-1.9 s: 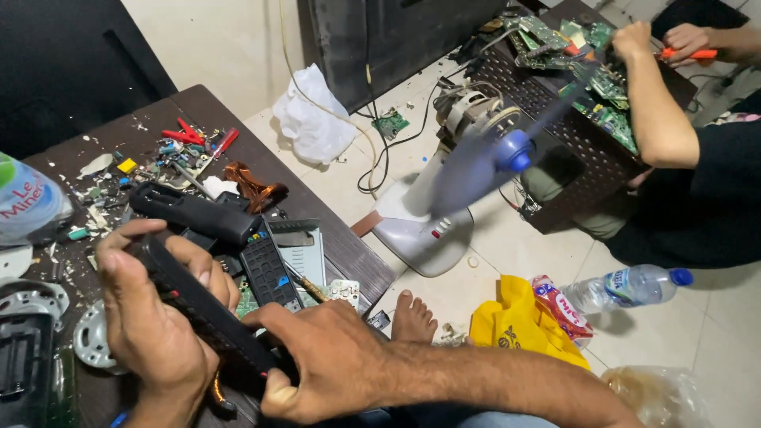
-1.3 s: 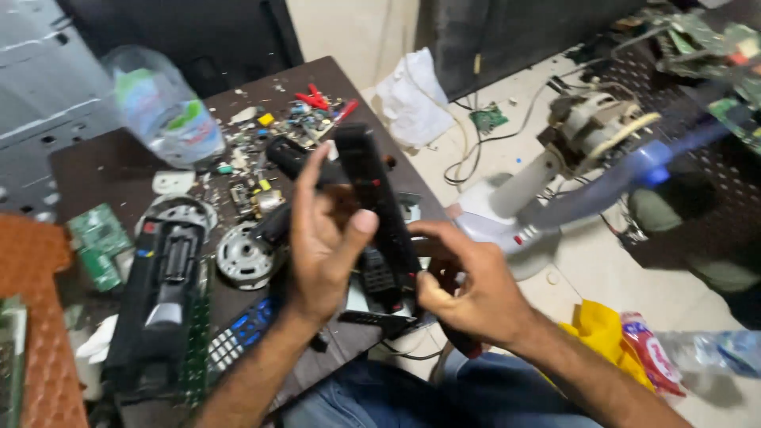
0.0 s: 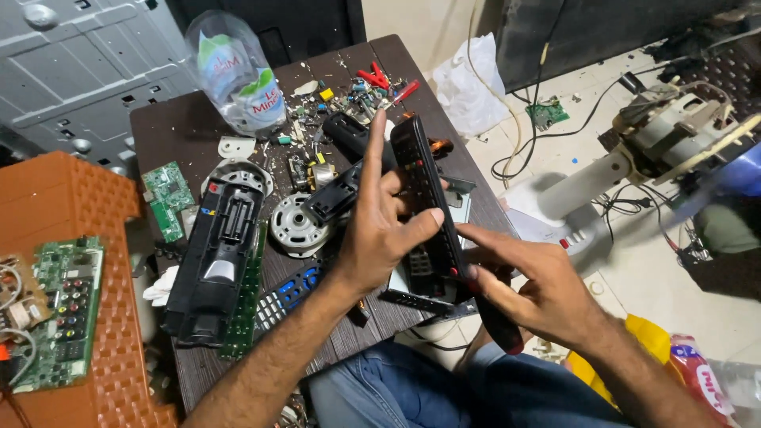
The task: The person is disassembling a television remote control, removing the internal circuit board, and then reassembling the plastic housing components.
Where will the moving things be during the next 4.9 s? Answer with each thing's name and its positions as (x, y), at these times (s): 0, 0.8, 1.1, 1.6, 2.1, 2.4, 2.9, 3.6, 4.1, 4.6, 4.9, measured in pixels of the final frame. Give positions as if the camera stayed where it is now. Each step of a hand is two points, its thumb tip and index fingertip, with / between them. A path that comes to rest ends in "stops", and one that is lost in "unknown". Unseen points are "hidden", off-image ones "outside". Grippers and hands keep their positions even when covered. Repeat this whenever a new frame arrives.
black Samsung remote control: (430, 200) (423, 205) (445, 212) (480, 244) (477, 249) (476, 244) (475, 244) (471, 241) (444, 251) (426, 258) (442, 236)
left hand: (436, 217)/(378, 114) (431, 223)/(391, 117) (447, 251)/(428, 140) (451, 273)/(481, 180) (456, 270)/(481, 192) (452, 266)/(474, 191) (459, 266)/(467, 198) (457, 263)/(464, 203) (419, 253)/(432, 248) (408, 224)/(408, 252) (434, 250)/(445, 209)
right hand: (488, 282)/(462, 226) (470, 286)/(457, 236) (490, 260)/(483, 212) (515, 280)/(504, 227) (518, 276)/(506, 233) (514, 275)/(503, 230) (508, 277)/(495, 231) (508, 274)/(496, 229) (479, 289)/(463, 245) (451, 296)/(441, 254) (479, 276)/(478, 235)

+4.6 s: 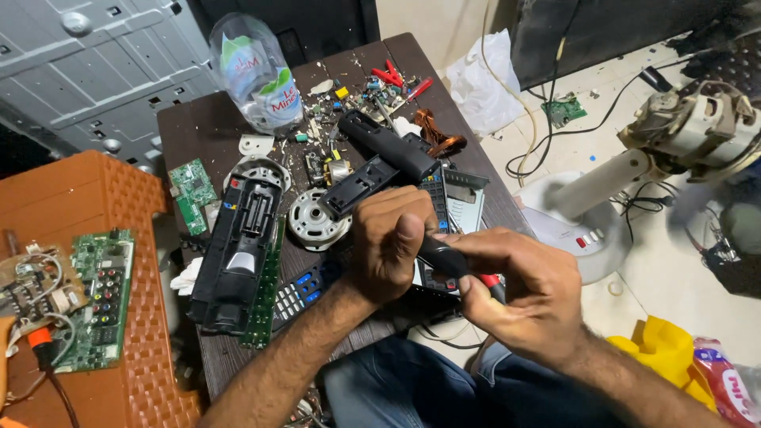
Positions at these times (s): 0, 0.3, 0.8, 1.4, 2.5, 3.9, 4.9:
black Samsung remote control: (438, 253) (453, 231) (470, 198) (491, 180) (495, 222) (493, 245) (493, 241)
left hand: (419, 217)/(420, 247) (445, 243)/(457, 205) (483, 249)/(489, 170) (475, 268)/(522, 192) (463, 241)/(495, 203) (451, 227)/(464, 213) (440, 227)/(454, 216)
right hand: (463, 291)/(453, 249) (491, 272)/(490, 231) (486, 259)/(502, 228) (467, 274)/(482, 256) (505, 258)/(515, 205) (504, 273)/(500, 248) (499, 264)/(510, 239)

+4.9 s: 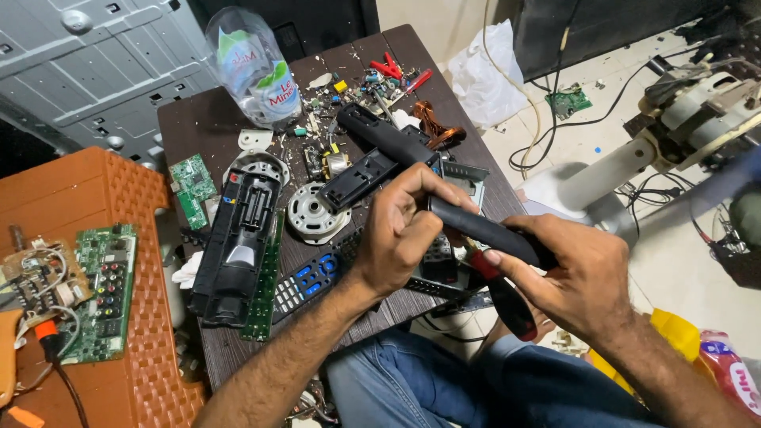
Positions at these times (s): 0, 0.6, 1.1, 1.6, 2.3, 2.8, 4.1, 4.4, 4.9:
black Samsung remote control: (490, 233) (485, 232) (485, 215) (473, 222) (500, 218) (487, 213) (521, 229) (531, 224) (523, 218)
left hand: (436, 219)/(450, 207) (435, 213)/(455, 204) (422, 219)/(460, 161) (454, 200)/(464, 173) (509, 193)/(510, 178) (512, 198)/(511, 195) (501, 211)/(520, 177) (498, 205)/(516, 164) (484, 202)/(499, 155)
right hand: (497, 256)/(507, 231) (494, 253)/(502, 228) (493, 244)/(488, 222) (489, 259)/(477, 230) (526, 241)/(511, 205) (521, 253)/(506, 221) (527, 240)/(510, 216) (543, 222)/(520, 215) (533, 214)/(514, 202)

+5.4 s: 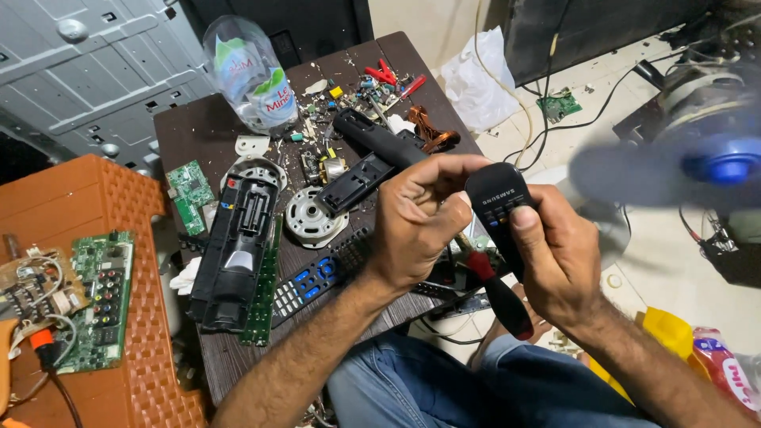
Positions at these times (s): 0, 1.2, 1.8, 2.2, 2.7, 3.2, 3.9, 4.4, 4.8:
black Samsung remote control: (504, 221) (489, 185) (462, 179) (465, 172) (506, 130) (443, 150) (436, 179) (431, 183) (429, 177)
left hand: (468, 208)/(485, 171) (516, 241)/(532, 217) (517, 235)/(529, 216) (513, 236)/(523, 218) (491, 188)/(483, 145) (479, 212)/(477, 161) (473, 244)/(480, 182) (467, 248)/(477, 185) (462, 253)/(476, 187)
right hand: (521, 214)/(502, 204) (546, 237)/(505, 181) (537, 234)/(495, 175) (535, 247)/(510, 168) (523, 238)/(558, 144) (490, 254)/(493, 186) (502, 259)/(477, 212) (485, 276)/(467, 214) (485, 278)/(465, 215)

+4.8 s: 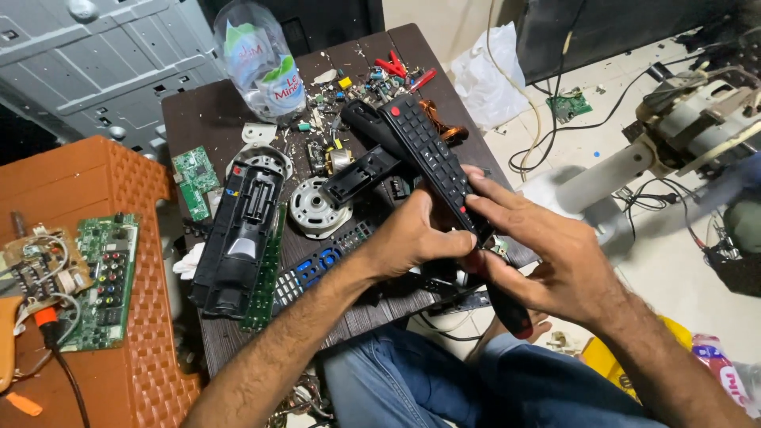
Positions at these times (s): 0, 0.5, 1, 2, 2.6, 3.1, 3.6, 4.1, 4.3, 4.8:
black Samsung remote control: (436, 164) (427, 171) (423, 166) (471, 186) (475, 190) (483, 185) (433, 152) (435, 165) (428, 157) (434, 159)
left hand: (466, 242)/(483, 177) (459, 246)/(471, 185) (459, 237)/(467, 210) (482, 267)/(489, 219) (482, 268)/(490, 206) (480, 247)/(481, 198) (455, 225)/(470, 191) (469, 243)/(482, 204) (459, 234)/(477, 191) (455, 234)/(463, 169)
right hand: (488, 267)/(471, 203) (484, 268)/(462, 205) (470, 260)/(459, 195) (490, 250)/(495, 153) (476, 247)/(505, 140) (474, 240)/(508, 134) (467, 265)/(467, 196) (484, 259)/(476, 204) (482, 242)/(469, 201) (474, 253)/(481, 180)

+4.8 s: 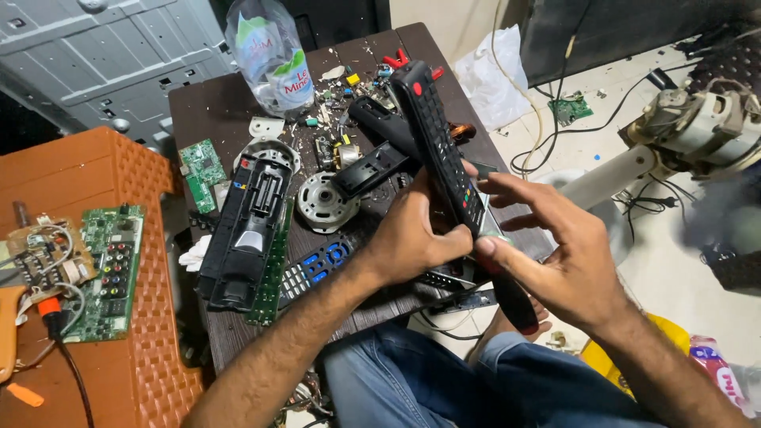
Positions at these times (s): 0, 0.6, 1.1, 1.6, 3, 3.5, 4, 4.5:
black Samsung remote control: (444, 157) (442, 277) (432, 282) (438, 281) (485, 255) (482, 225) (475, 210) (470, 202)
left hand: (464, 233)/(472, 168) (486, 229)/(491, 183) (474, 231)/(493, 195) (475, 232)/(493, 207) (445, 184)/(456, 127) (471, 217)/(477, 150) (468, 224)/(479, 154) (460, 220)/(475, 155)
right hand: (483, 252)/(491, 179) (460, 267)/(485, 228) (458, 271)/(466, 236) (442, 274)/(473, 245) (500, 226)/(474, 212) (488, 231)/(492, 191) (487, 237)/(498, 164) (469, 223)/(479, 153)

